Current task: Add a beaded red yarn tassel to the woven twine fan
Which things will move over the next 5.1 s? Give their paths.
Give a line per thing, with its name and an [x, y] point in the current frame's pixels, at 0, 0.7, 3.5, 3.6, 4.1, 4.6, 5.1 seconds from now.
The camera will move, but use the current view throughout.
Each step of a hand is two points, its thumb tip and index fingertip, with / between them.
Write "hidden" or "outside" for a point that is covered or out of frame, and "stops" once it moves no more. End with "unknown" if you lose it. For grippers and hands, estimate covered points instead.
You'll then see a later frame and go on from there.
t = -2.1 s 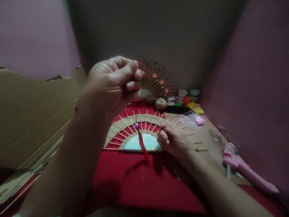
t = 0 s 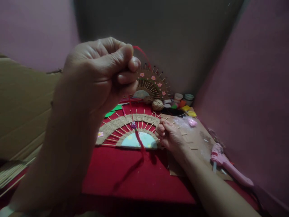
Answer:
beaded red yarn tassel: [134, 125] [128, 122] hidden hidden hidden [112, 185] [129, 146]
left hand: [131, 50]/[134, 58] [126, 48]/[125, 54] unknown

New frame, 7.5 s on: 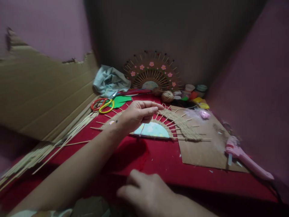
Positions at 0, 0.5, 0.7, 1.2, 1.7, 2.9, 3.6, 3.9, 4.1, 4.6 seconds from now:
beaded red yarn tassel: [140, 137] [155, 138] [163, 145] [163, 135] [161, 136] [162, 135] [161, 135] [160, 138] [162, 140] [161, 141]
left hand: [159, 110]/[163, 109] [164, 105]/[169, 101] [139, 97]/[141, 92] [163, 125]/[160, 125] [158, 124]/[153, 128] [158, 127]/[163, 124] [158, 127]/[161, 123] [155, 126]/[156, 129] [157, 129]/[160, 130] [156, 130]/[152, 134]
right hand: [124, 202]/[125, 198] [155, 128]/[153, 130] [161, 127]/[158, 130] [159, 122]/[159, 126] [158, 124]/[160, 127] [162, 123]/[162, 125] [160, 124]/[162, 127] [157, 130]/[160, 134] [157, 135]/[161, 138] [155, 132]/[159, 138]

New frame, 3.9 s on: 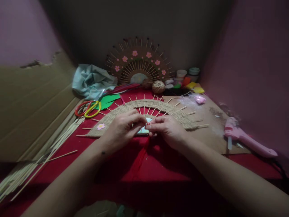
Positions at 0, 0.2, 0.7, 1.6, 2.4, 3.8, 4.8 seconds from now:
beaded red yarn tassel: [151, 135] [153, 138] [151, 139] [152, 139] [149, 138] [153, 141] [156, 137]
left hand: [144, 123]/[146, 125] [146, 126]/[150, 127] [144, 127]/[142, 132] [146, 121]/[143, 124] [149, 125]/[151, 129] [150, 125]/[147, 126] [151, 129]/[150, 125]
right hand: [145, 127]/[150, 130] [146, 132]/[151, 135] [143, 130]/[149, 135] [147, 122]/[150, 126] [148, 122]/[147, 127] [147, 126]/[149, 129] [147, 121]/[153, 125]

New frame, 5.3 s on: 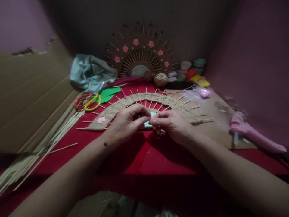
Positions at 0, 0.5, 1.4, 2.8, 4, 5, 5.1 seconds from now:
beaded red yarn tassel: [157, 134] [160, 138] [160, 133] [162, 143] hidden [139, 150] [139, 150]
pink hot glue gun: [247, 128] [247, 128] [247, 128] [247, 128] [243, 127] [170, 152] [165, 152]
left hand: [151, 118]/[152, 118] [150, 121]/[150, 124] [149, 119]/[147, 124] [146, 124]/[146, 122] unknown
right hand: [148, 122]/[154, 127] [150, 124]/[155, 128] [148, 120]/[154, 129] [154, 130]/[153, 136] [241, 132]/[236, 119] [177, 150]/[174, 147] [173, 150]/[170, 148]

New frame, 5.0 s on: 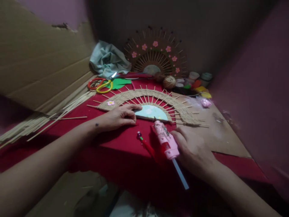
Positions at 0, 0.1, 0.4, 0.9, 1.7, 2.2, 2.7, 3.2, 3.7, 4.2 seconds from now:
pink hot glue gun: [167, 142] [163, 142] [161, 143] [161, 141] stops
left hand: [136, 122]/[133, 126] [135, 123]/[131, 127] [133, 124]/[129, 127] [132, 121]/[128, 124] stops
right hand: [174, 140]/[171, 138] [170, 141]/[167, 140] [169, 141]/[165, 141] [168, 141]/[165, 140] [169, 140]/[168, 143] [168, 138]/[168, 143] [171, 140]/[171, 144] [167, 138]/[168, 143] stops

